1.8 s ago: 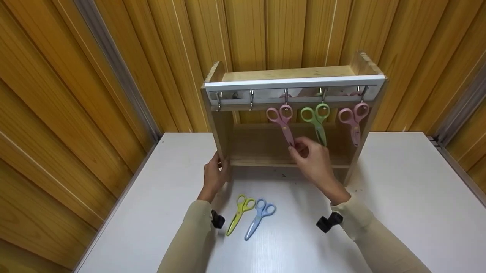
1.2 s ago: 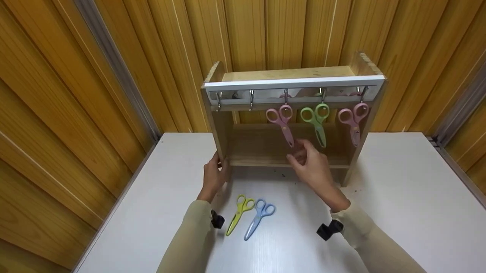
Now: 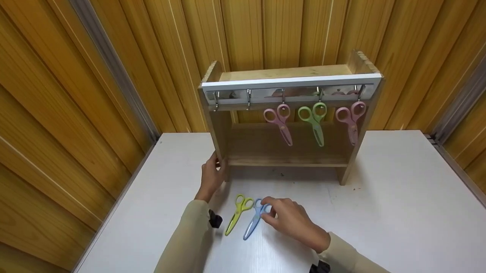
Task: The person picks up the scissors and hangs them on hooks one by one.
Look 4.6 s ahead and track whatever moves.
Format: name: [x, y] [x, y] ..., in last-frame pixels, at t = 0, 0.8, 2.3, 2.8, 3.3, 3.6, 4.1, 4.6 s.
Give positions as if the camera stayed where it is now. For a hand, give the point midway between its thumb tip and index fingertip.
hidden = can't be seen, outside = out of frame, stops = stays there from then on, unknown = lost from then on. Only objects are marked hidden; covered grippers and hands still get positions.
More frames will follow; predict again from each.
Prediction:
blue scissors: [257, 217] [257, 217] [260, 217] [264, 217] [270, 218] [272, 217] [275, 214] [275, 213]
right hand: [265, 214] [256, 228] [258, 234] [266, 236] [278, 231] [287, 231] [296, 224] [295, 223]

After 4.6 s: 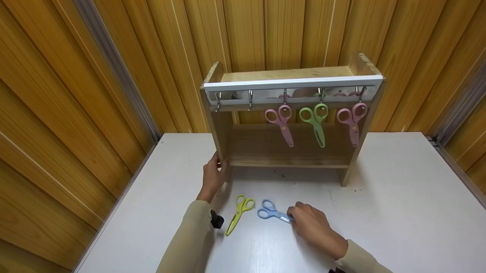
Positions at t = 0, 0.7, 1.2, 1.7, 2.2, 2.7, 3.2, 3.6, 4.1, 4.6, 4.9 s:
blue scissors: [276, 214] [276, 213] [275, 214] [275, 214] [275, 214] [274, 215] [275, 201] [267, 177] [259, 151] [252, 128] [250, 125]
right hand: [296, 224] [296, 223] [296, 224] [297, 224] [296, 224] [295, 223] [296, 208] [289, 185] [281, 162] [269, 146] [265, 143]

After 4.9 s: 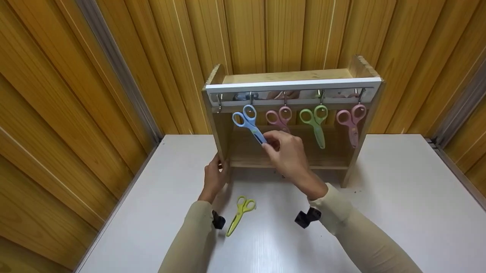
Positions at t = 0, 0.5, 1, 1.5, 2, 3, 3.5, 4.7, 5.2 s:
right hand: [266, 144] [264, 145] [266, 148] [265, 148] [264, 148] [265, 150] [266, 152] [243, 210] [239, 219]

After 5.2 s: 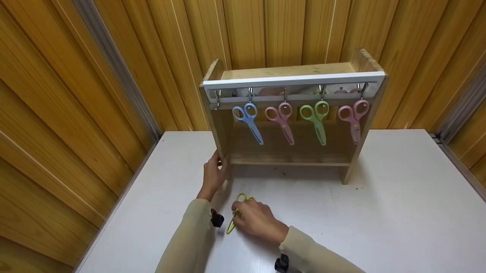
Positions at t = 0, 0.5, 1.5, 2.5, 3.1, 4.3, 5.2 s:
yellow scissors: [238, 214] [238, 213] [246, 212] [257, 216] [257, 216] [257, 199] [232, 148]
right hand: [239, 217] [240, 223] [250, 224] [278, 222] [277, 222] [278, 203] [253, 158]

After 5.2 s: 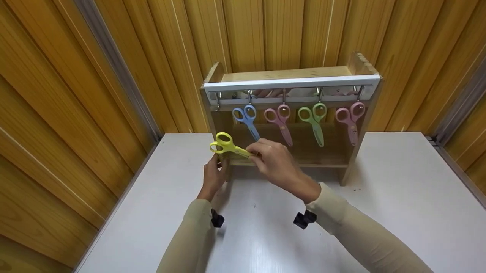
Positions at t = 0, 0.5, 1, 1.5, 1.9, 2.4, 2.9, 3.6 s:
yellow scissors: [232, 148] [222, 130] [222, 126] stops
right hand: [252, 158] [241, 145] [238, 142] [237, 142] [237, 143] [237, 145] stops

